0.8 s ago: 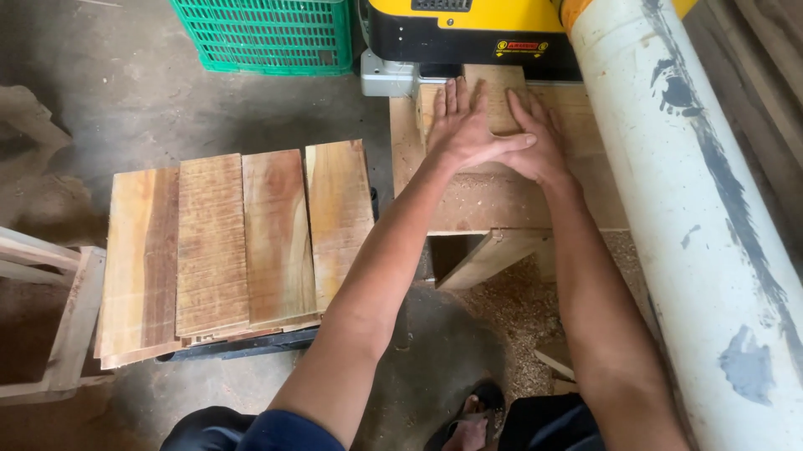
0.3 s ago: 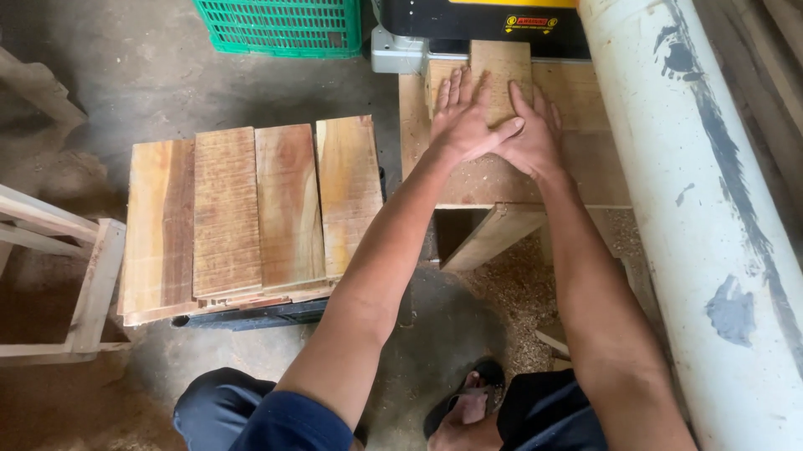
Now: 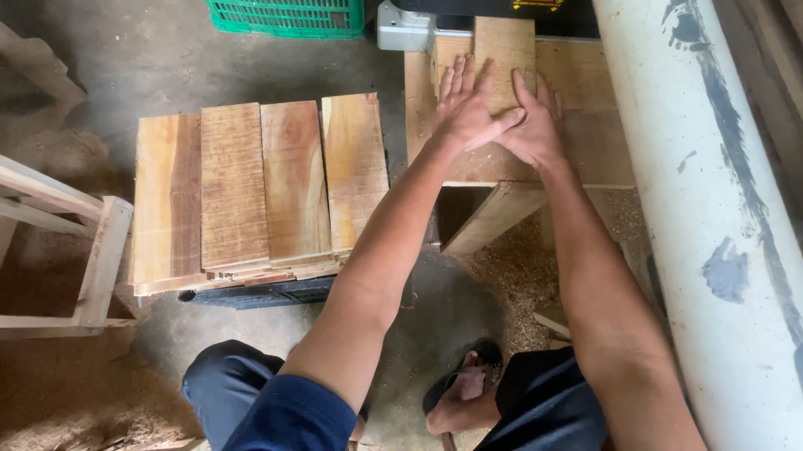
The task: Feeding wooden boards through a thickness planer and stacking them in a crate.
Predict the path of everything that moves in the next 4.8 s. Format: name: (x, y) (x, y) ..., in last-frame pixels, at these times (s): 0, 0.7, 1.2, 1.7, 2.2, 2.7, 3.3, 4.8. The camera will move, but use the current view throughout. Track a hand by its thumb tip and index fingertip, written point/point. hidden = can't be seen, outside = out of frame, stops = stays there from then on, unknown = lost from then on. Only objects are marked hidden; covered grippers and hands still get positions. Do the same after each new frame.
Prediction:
light tan wooden board: (504, 63) (495, 85) (431, 135) (288, 157) (287, 164) (290, 173) (294, 179) (294, 179)
left hand: (525, 110)/(490, 58) (508, 147)/(475, 92) (448, 183)/(409, 130) (327, 220)/(278, 178) (317, 228)/(280, 186) (306, 230)/(284, 189) (465, 178)/(453, 127) (518, 127)/(494, 66)
right hand: (474, 128)/(516, 69) (463, 167)/(504, 110) (400, 214)/(438, 151) (289, 248)/(302, 183) (299, 240)/(292, 196) (297, 273)/(300, 205) (521, 108)/(587, 93) (479, 125)/(514, 77)

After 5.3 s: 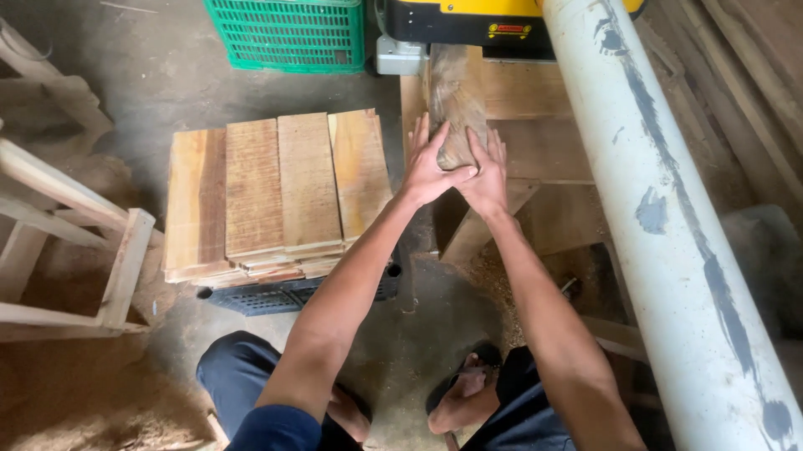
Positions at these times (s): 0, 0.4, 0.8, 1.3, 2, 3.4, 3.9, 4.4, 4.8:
dark gray-streaked wooden board: (457, 103) (372, 149) (253, 178) (239, 183) stops
left hand: (477, 174)/(449, 123) (403, 214)/(366, 161) (301, 236)/(252, 189) (279, 248)/(235, 200) (276, 248)/(249, 208) unknown
right hand: (451, 175)/(468, 129) (383, 211)/(395, 166) (285, 234)/(286, 192) (274, 242)/(263, 205) (276, 243)/(258, 211) (409, 408)/(409, 405) (409, 414)/(415, 401) (402, 415)/(408, 402) (460, 263)/(471, 274)

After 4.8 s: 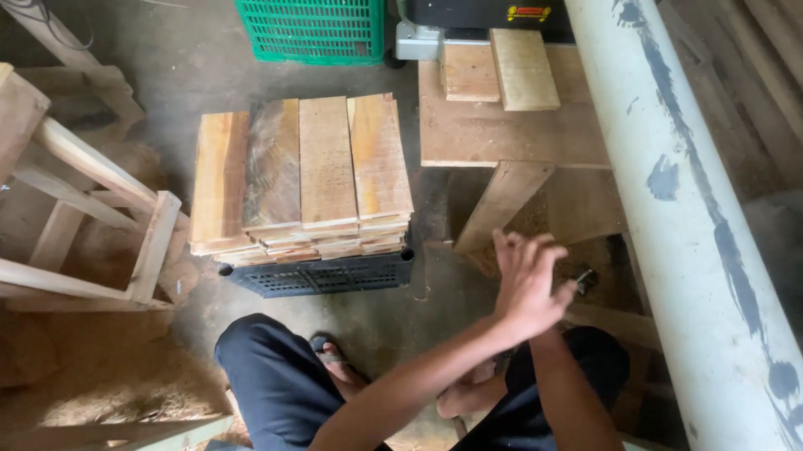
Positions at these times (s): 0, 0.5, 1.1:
pale yellowish wooden board: (524, 69) (522, 57) (509, 60)
left hand: (578, 285)/(568, 252) (543, 127)/(491, 63) (533, 119)/(499, 69)
right hand: (478, 250)/(488, 261) (511, 122)/(569, 65) (498, 123)/(526, 80)

